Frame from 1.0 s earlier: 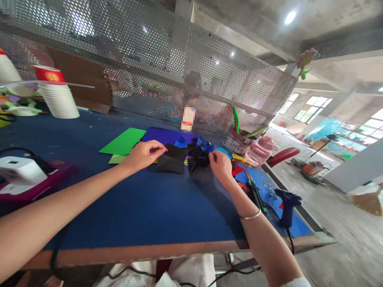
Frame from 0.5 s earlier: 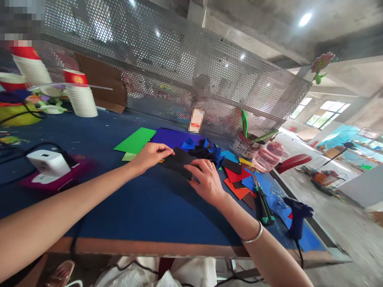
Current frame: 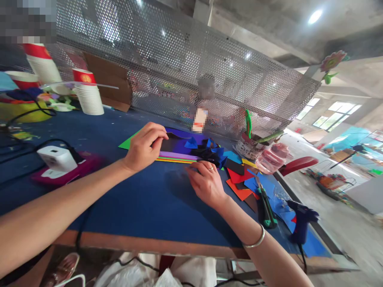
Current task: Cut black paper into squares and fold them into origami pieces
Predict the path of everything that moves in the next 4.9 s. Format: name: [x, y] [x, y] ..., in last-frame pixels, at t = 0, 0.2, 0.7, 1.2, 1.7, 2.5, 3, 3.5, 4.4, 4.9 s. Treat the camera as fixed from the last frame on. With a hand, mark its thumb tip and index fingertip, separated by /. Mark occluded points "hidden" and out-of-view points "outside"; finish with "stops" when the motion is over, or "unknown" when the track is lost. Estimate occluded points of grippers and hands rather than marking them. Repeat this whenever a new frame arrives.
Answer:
black paper square: [172, 144] [171, 132] [181, 146] [182, 165] [183, 161] [178, 174] [182, 189] [176, 192] [178, 197] [177, 182]
left hand: [165, 139]/[168, 144] [168, 143]/[167, 150] [170, 141]/[168, 146] [180, 157]/[174, 157] [179, 152]/[175, 154] [177, 150]/[175, 151] [168, 198]/[182, 192] [162, 190]/[169, 195] [171, 230]/[176, 215] [163, 189]/[173, 190]
right hand: [191, 174]/[183, 170] [192, 174]/[184, 169] [191, 174]/[187, 159] [198, 176]/[187, 171] [203, 174]/[193, 175] [197, 177]/[189, 181] [198, 193]/[190, 196] [183, 197]/[188, 202] [184, 193]/[185, 194] [190, 191]/[186, 194]

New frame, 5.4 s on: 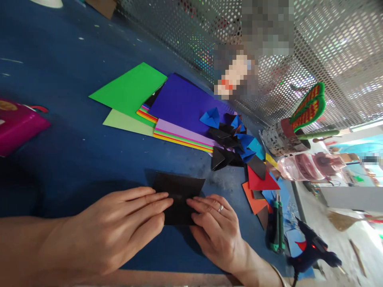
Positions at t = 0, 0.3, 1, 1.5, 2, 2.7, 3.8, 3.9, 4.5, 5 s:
black paper square: [178, 199] [178, 199] [176, 199] [180, 194] [179, 192] stops
left hand: [145, 224]/[162, 224] [142, 222]/[161, 221] [151, 214]/[166, 221] [166, 196]/[162, 202] [166, 181]/[164, 184] [166, 183]/[161, 185] [144, 216]/[174, 213] [146, 219]/[176, 216] [142, 219]/[176, 214] [141, 223]/[174, 216]
right hand: [195, 219]/[188, 224] [194, 219]/[188, 224] [194, 219]/[190, 220] [197, 207]/[197, 212] [194, 188]/[195, 192] [194, 190]/[195, 192] [194, 188]/[195, 193] [194, 187]/[196, 192] [190, 187]/[197, 190] [190, 186]/[199, 187]

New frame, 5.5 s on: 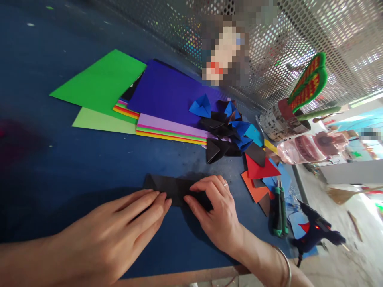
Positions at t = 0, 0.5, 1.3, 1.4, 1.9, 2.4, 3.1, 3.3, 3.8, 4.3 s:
black paper square: [172, 190] [171, 189] [170, 189] [170, 189] [171, 190] [172, 191] [173, 196] [173, 198] [173, 201] [174, 204]
left hand: [144, 240]/[167, 217] [144, 238]/[166, 217] [142, 243]/[166, 220] [143, 245]/[165, 221] [143, 249]/[164, 225] [146, 241]/[164, 220] [162, 189]/[162, 191] [165, 193]/[159, 197] [164, 195]/[161, 200] [161, 195]/[145, 207]
right hand: [189, 191]/[191, 193] [185, 213]/[174, 207] [181, 215]/[174, 219] [183, 215]/[176, 219] [186, 216]/[175, 217] [192, 199]/[186, 186] [183, 197]/[189, 196] [185, 194]/[189, 196] [184, 194]/[192, 201] [189, 194]/[194, 203]

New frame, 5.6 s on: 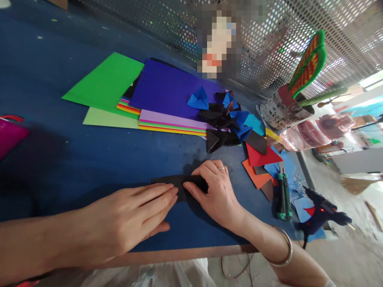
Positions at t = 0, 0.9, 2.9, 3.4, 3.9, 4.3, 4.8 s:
right hand: [186, 181]/[191, 181] [182, 200]/[187, 200] [204, 195]/[209, 190] [195, 198]/[205, 190] [205, 195]/[208, 189] [208, 179]/[205, 180] [193, 205]/[180, 204]

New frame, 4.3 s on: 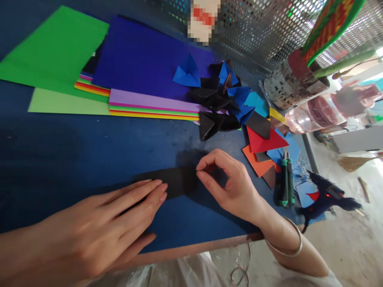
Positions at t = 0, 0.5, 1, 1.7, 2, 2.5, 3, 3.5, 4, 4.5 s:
black paper square: [172, 182] [167, 180] [167, 180] [167, 182] [165, 183] [162, 187] [159, 188] [161, 192] [156, 205] [141, 227]
left hand: [154, 229]/[169, 201] [153, 229]/[169, 201] [154, 229]/[166, 206] [142, 226]/[159, 210] [131, 235]/[148, 214] [114, 241]/[141, 233] [100, 204]/[120, 206] [114, 180]/[140, 181] [116, 193]/[141, 201] [145, 209]/[161, 180]
right hand: [201, 172]/[196, 174] [184, 203]/[170, 201] [185, 204]/[171, 202] [184, 203]/[172, 203] [184, 203]/[171, 203] [186, 202]/[172, 202] [186, 204]/[170, 201] [172, 197]/[172, 165] [170, 201]/[166, 176] [165, 205]/[152, 203]

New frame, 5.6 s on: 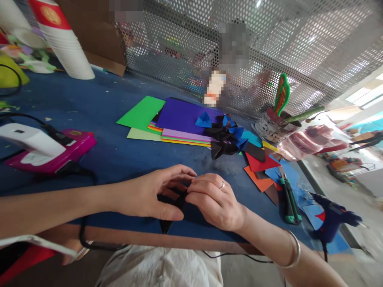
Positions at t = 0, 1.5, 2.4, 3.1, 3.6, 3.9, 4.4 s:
black paper square: [174, 207] [173, 193] [187, 190] [189, 180] [189, 183] [188, 186] [187, 190]
left hand: [183, 220]/[197, 180] [179, 176]/[176, 163] [163, 207]/[185, 204] [174, 176]/[183, 169] [180, 183]/[185, 160] [183, 182]/[182, 183] [183, 185]/[185, 176]
right hand: [192, 200]/[183, 201] [191, 208]/[186, 207] [197, 211]/[193, 206] [199, 181]/[203, 172] [191, 187]/[202, 185] [192, 184]/[199, 186] [193, 184]/[200, 190]

